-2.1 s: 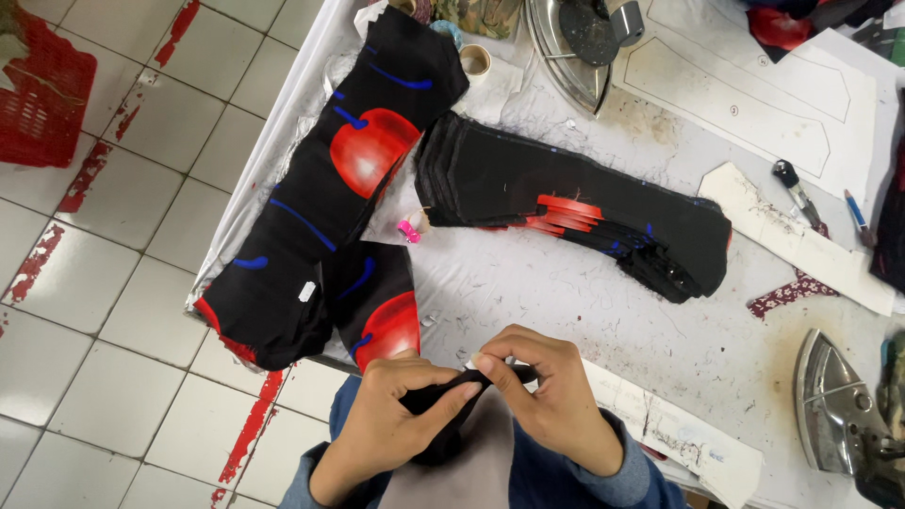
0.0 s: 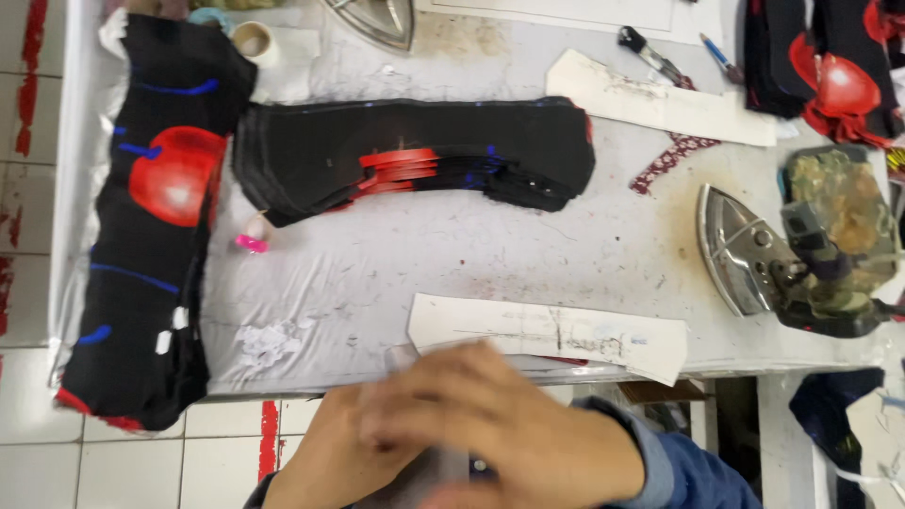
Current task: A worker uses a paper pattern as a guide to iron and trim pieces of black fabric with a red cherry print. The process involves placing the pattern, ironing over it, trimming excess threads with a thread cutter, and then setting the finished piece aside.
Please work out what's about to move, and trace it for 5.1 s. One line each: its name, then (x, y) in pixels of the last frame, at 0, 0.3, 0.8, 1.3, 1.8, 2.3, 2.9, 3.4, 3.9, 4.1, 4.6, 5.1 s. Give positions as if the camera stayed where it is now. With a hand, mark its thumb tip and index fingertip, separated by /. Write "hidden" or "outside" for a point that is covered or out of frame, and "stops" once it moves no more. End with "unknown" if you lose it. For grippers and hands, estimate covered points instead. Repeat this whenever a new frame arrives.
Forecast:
black cherry-print fabric piece: hidden (520, 371) (541, 262) stops
steam iron with camouflage-wrapped handle: (781, 263) (781, 263) (781, 263) (781, 263) (781, 263) (770, 260) (589, 286) (467, 236) (578, 265) (672, 281) (788, 250) (790, 252)
left hand: (444, 431)/(452, 425) (442, 382)/(432, 368) (426, 292)/(442, 290) (416, 248)/(406, 262) (397, 240)/(386, 246) (420, 240)/(426, 225) (407, 233)/(412, 222) (346, 254)/(345, 231) (421, 277)/(383, 253) (421, 276)/(387, 254) (416, 294)/(388, 286) (434, 344)/(414, 368)
right hand: (442, 487)/(405, 371) (658, 333)/(652, 323) (676, 318)/(671, 294) (646, 295)/(657, 270) (658, 301)/(677, 278) (790, 218)/(784, 216) (563, 272)/(579, 260) (416, 228)/(438, 201) (546, 275)/(567, 260) (665, 280)/(677, 268) (798, 210)/(828, 206) (668, 346)/(687, 338)

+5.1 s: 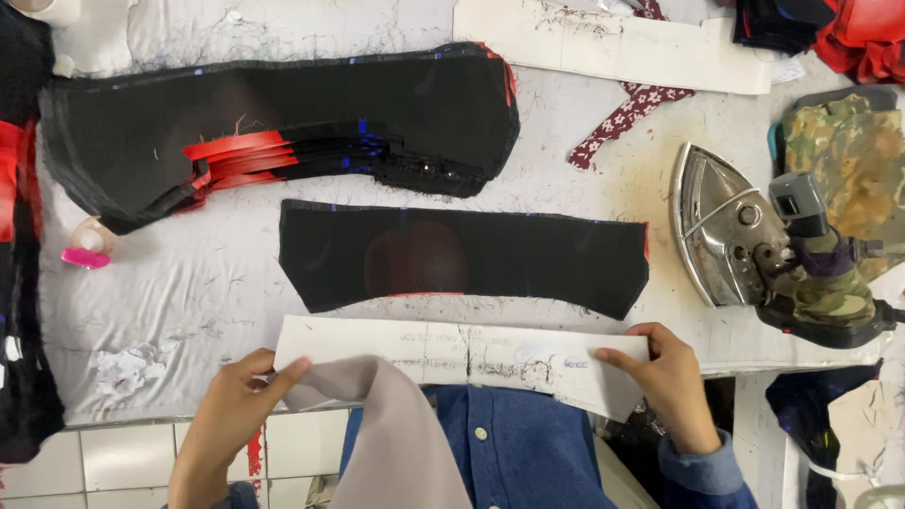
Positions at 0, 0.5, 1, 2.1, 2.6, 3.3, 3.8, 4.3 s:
white paper collar pattern: (460, 356) (463, 252) (466, 254) (461, 250) (468, 254) (467, 255) (471, 244) (471, 244)
left hand: (308, 365)/(284, 394) (303, 302)/(286, 309) (384, 300)/(361, 264) (388, 297)/(371, 265) (311, 320)/(302, 293) (353, 307)/(355, 282) (357, 304)/(359, 278) (359, 301)/(361, 277)
right hand: (600, 355)/(627, 343) (603, 248)/(640, 234) (576, 307)/(583, 277) (580, 311)/(593, 279) (573, 316)/(587, 285) (582, 312)/(594, 282) (587, 308)/(600, 278) (586, 308)/(600, 278)

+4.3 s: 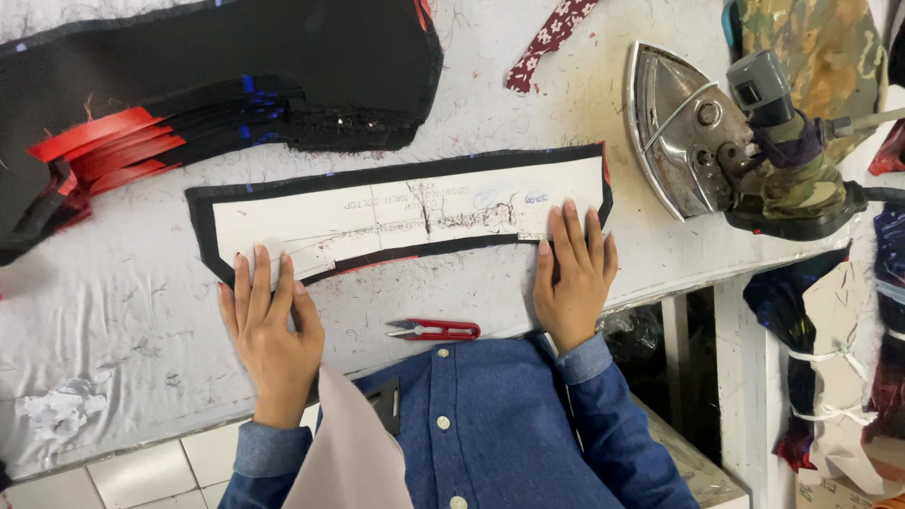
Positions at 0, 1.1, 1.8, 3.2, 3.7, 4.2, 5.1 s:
red thread snips: (434, 329) (517, 293) (507, 264) (390, 297) (351, 289) (347, 283) (322, 306)
left hand: (296, 292)/(292, 266) (495, 255)/(511, 218) (494, 250)/(520, 219) (326, 294)/(329, 271) (315, 288)/(307, 254) (309, 288)/(304, 253) (221, 276)/(237, 252)
right hand: (545, 253)/(555, 218) (537, 279)/(509, 296) (522, 261)/(499, 294) (399, 297)/(382, 334) (345, 289)/(333, 336) (338, 283)/(330, 323) (296, 327)/(311, 305)

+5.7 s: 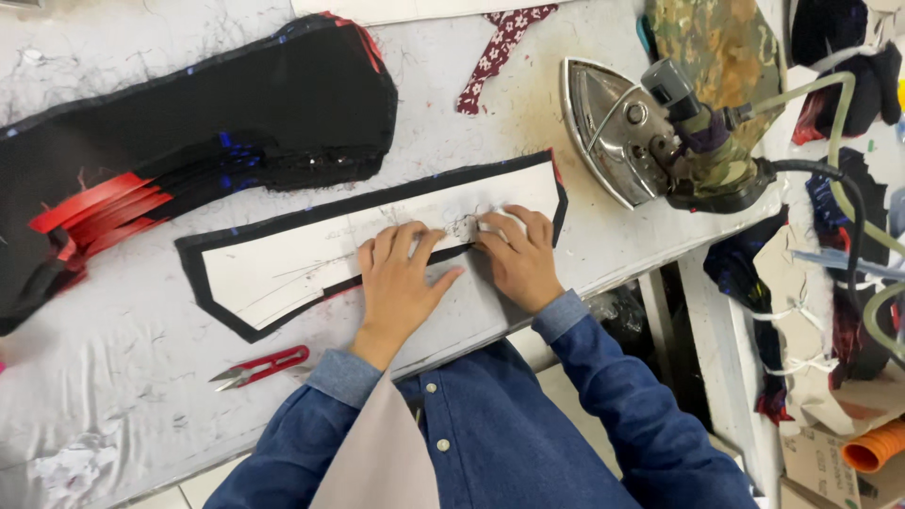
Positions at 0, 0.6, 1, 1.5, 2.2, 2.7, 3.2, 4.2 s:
steam iron with camouflage-wrapped handle: (659, 141) (657, 142) (604, 201) (565, 265) (625, 193) (657, 162) (657, 162) (566, 255)
left hand: (456, 278)/(442, 244) (466, 248)/(438, 248) (470, 249)/(436, 248) (473, 245)/(435, 246) (466, 260)/(453, 241) (474, 252)/(470, 250) (476, 251)/(472, 250) (479, 244)/(452, 238)
right hand: (483, 247)/(482, 248) (654, 97)/(683, 115) (609, 238)/(605, 195) (535, 327)/(560, 287) (614, 174)/(650, 164) (496, 263)/(497, 252) (488, 274)/(494, 270) (552, 322)/(531, 280)

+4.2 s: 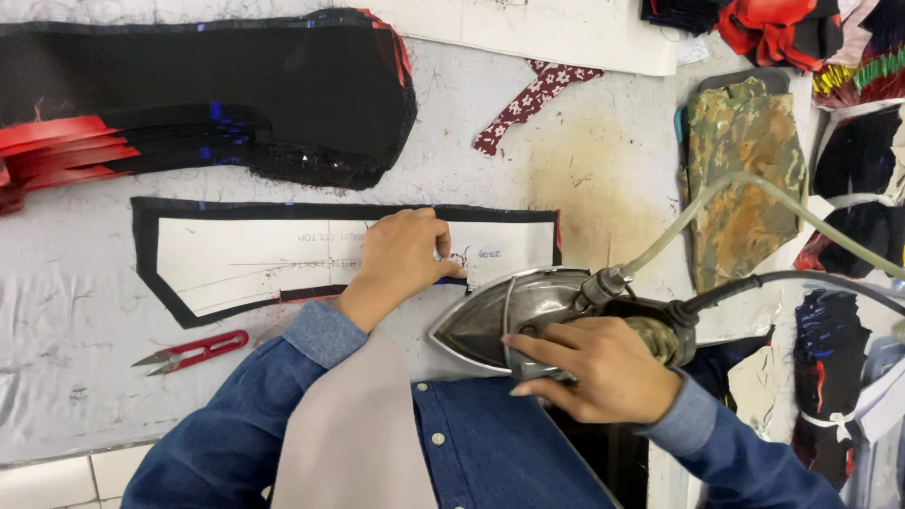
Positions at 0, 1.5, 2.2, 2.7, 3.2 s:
steam iron with camouflage-wrapped handle: (554, 325) (479, 327) (478, 302) (535, 293) (388, 319)
left hand: (468, 282)/(442, 268) (369, 279)/(344, 262) (306, 296)/(286, 301) (292, 299)/(273, 298) (277, 290)/(267, 287)
right hand: (521, 395)/(511, 343) (430, 378)/(451, 330) (449, 335)/(464, 295) (530, 308)/(537, 279) (335, 377)/(341, 327)

